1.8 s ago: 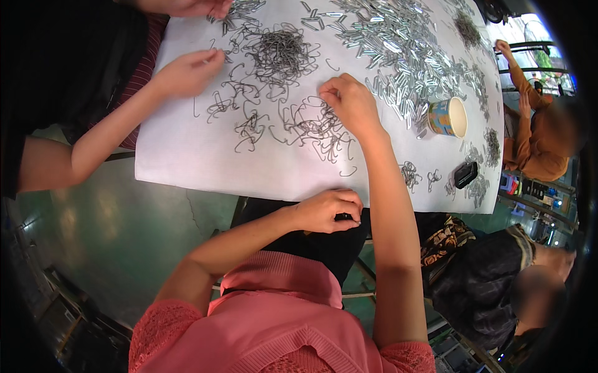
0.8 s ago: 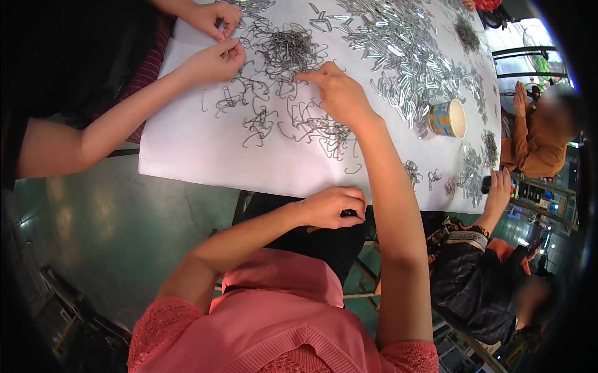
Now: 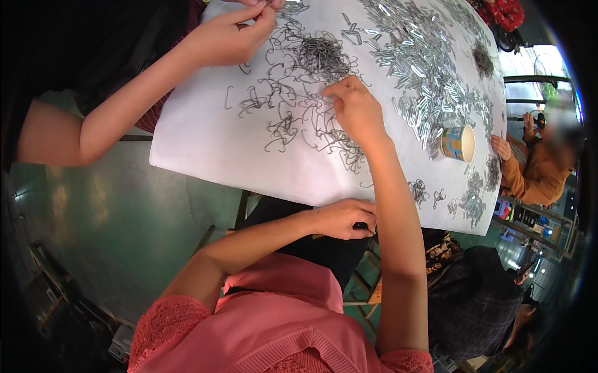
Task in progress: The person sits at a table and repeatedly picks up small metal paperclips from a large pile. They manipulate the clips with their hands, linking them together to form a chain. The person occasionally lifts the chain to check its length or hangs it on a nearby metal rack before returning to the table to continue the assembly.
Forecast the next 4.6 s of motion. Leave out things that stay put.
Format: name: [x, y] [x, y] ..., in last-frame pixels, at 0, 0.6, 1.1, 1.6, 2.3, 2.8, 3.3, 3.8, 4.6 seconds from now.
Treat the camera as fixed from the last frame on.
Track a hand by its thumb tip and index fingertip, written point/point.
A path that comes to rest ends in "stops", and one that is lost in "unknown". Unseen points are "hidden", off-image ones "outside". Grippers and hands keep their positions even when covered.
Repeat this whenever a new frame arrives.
long chain of metal clips and hooks: [361, 227] [357, 225] [362, 223] [361, 232] [370, 246] [381, 249] [377, 248] [384, 248] [361, 223]
curved wire hook: hidden hidden [362, 125] [385, 233] [389, 248] [395, 248] [388, 244] hidden hidden
silver metal clip: hidden hidden hidden hidden hidden [380, 94] [395, 212] [397, 243] hidden
left hand: [367, 237]/[377, 231] [366, 235]/[381, 223] [369, 234]/[371, 230] [363, 234]/[370, 229] [387, 139]/[392, 128] [380, 95]/[380, 90] [396, 213]/[393, 208] [392, 244]/[395, 243] [371, 233]/[372, 229]
right hand: [337, 101]/[325, 92] [306, 97]/[313, 97] [367, 121]/[365, 121] [388, 239]/[399, 231] [385, 255]/[391, 260] [390, 256]/[395, 261] [382, 251]/[388, 255] [379, 247]/[383, 252] [349, 100]/[353, 94]

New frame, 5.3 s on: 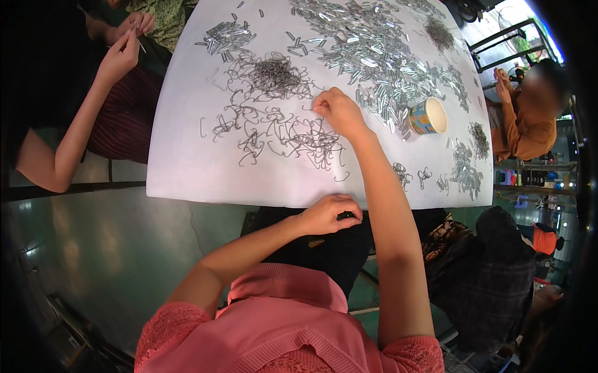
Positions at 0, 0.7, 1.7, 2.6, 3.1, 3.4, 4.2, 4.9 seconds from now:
long chain of metal clips and hooks: [346, 215] [343, 214] [341, 212] [349, 218] [357, 224] [360, 226] [366, 230] [355, 233]
curved wire hook: hidden hidden [343, 127] [371, 214] [377, 227] [377, 232] [378, 233] [372, 229]
silver metal clip: hidden hidden hidden hidden hidden hidden [361, 128] [354, 149]
left hand: [356, 225]/[357, 219] [353, 222]/[355, 218] [351, 219]/[353, 215] [352, 219]/[355, 211] [366, 137]/[369, 130] [385, 112]/[380, 102] [360, 129]/[353, 122] [354, 152]/[351, 145]
right hand: [317, 110]/[319, 107] [366, 133]/[363, 137] [347, 135]/[345, 133] [369, 218]/[365, 218] [370, 234]/[370, 231] [370, 237]/[371, 234] [371, 237]/[373, 234] [364, 236]/[366, 233]

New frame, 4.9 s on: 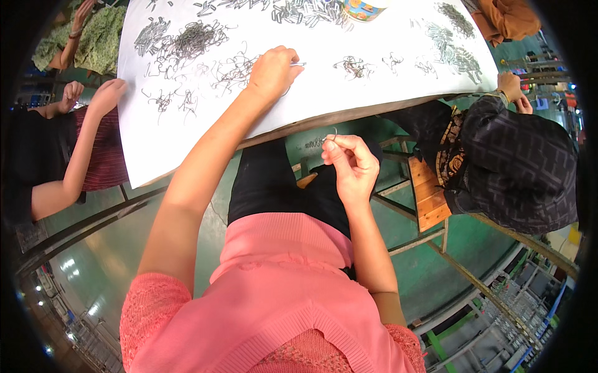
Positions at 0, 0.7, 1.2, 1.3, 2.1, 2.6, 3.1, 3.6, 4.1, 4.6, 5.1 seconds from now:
long chain of metal clips and hooks: [314, 145] [324, 141] [311, 136] [310, 138] [323, 144] [320, 140] [316, 139] [320, 144] [323, 137] [329, 125] [444, 114]
silver metal clip: [297, 64] [335, 119] hidden hidden hidden hidden hidden hidden hidden hidden hidden
curved wire hook: hidden hidden hidden hidden hidden [273, 53] [344, 126] [346, 130] [349, 125] hidden hidden
left hand: [298, 67]/[292, 62] [333, 122]/[332, 121] [327, 142]/[329, 135] [326, 144]/[326, 137] [332, 146]/[330, 141] [332, 145]/[332, 139] [325, 143]/[330, 134] [327, 142]/[334, 126] [326, 141]/[333, 118] [373, 106]/[375, 97] unknown
right hand: [327, 145]/[328, 140] [331, 143]/[331, 140] [359, 137]/[356, 126] [358, 106]/[355, 98] [235, 41]/[234, 39] [276, 47]/[274, 50] [350, 129]/[344, 128] [350, 134]/[344, 133] [349, 131]/[345, 131] [381, 118]/[377, 113] unknown

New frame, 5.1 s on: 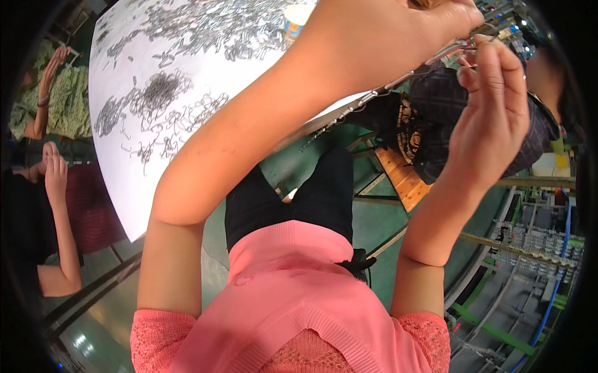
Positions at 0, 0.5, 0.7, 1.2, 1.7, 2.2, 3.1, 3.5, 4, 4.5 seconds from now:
long chain of metal clips and hooks: [376, 94] [467, 163] [476, 205] [488, 304] [481, 342] [485, 357] [480, 349] [472, 354] [478, 353] [472, 344]
left hand: [485, 33]/[473, 17] [327, 60]/[333, 58] [327, 121]/[333, 121] [299, 133]/[303, 134] [296, 129]/[300, 131] stops

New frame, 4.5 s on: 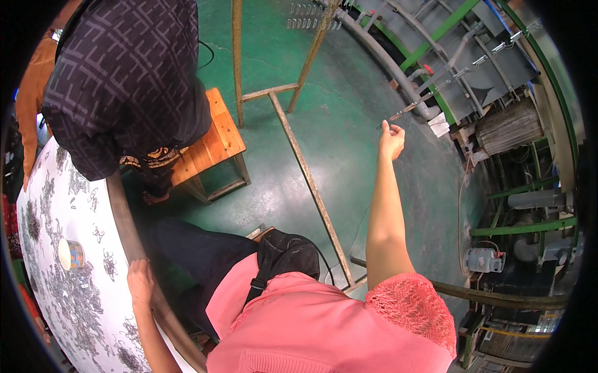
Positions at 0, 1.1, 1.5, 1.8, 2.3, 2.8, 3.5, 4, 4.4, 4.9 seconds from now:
short metal clip and hook segment: hidden [386, 130] [292, 142] [197, 183] [174, 226] [157, 265] [155, 275] [152, 280] [149, 287] [138, 296]
tangled clump of wire hooks: [129, 356] [129, 356] [129, 356] [129, 356] [121, 348] [115, 351] [134, 360] stops
silver metal clip: hidden hidden hidden hidden hidden hidden hidden [101, 295] [111, 295] [127, 299]
left hand: [145, 268]/[147, 264] [146, 266]/[147, 262] [144, 270]/[141, 265] [127, 322]/[118, 322] [120, 345]/[114, 346] [110, 357]/[107, 354] [97, 292]/[100, 302] [104, 295]/[102, 298] [114, 295]/[110, 295] [129, 297]/[125, 298]
right hand: [384, 122]/[391, 128] [391, 132]/[393, 134] [300, 140]/[303, 141] [204, 174]/[207, 173] [164, 239]/[166, 236] [158, 259]/[157, 256] [158, 269]/[156, 267] [154, 275]/[152, 273] [152, 282]/[150, 280] [140, 292]/[138, 290]

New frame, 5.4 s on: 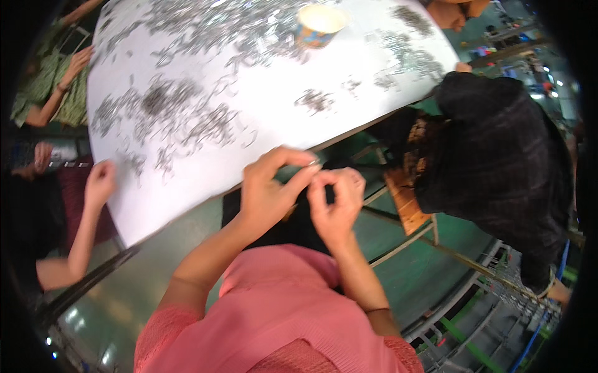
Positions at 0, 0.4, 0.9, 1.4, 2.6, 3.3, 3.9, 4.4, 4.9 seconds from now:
short metal clip and hook segment: [317, 168] [305, 167] [301, 171] [288, 189] [283, 199] [293, 204] [287, 202] [285, 202] [289, 205]
silver metal clip: [314, 163] [301, 164] [299, 168] [288, 189] [283, 199] [293, 204] [287, 202] [285, 202] [289, 205]
curved wire hook: hidden hidden hidden hidden [254, 91] [293, 98] hidden hidden hidden
left hand: [305, 171]/[302, 163] [299, 168]/[300, 162] [296, 170]/[296, 163] [286, 192]/[283, 188] [281, 201]/[276, 196] [286, 206]/[286, 201] [284, 205]/[282, 201] [281, 204]/[281, 201] [286, 207]/[285, 202]
right hand: [312, 180]/[318, 182] [307, 176]/[313, 178] [297, 176]/[305, 175] [325, 98]/[323, 90] [261, 89]/[263, 84] [291, 94]/[296, 92] [248, 108]/[254, 102] [254, 108]/[254, 104] [273, 109]/[277, 106]

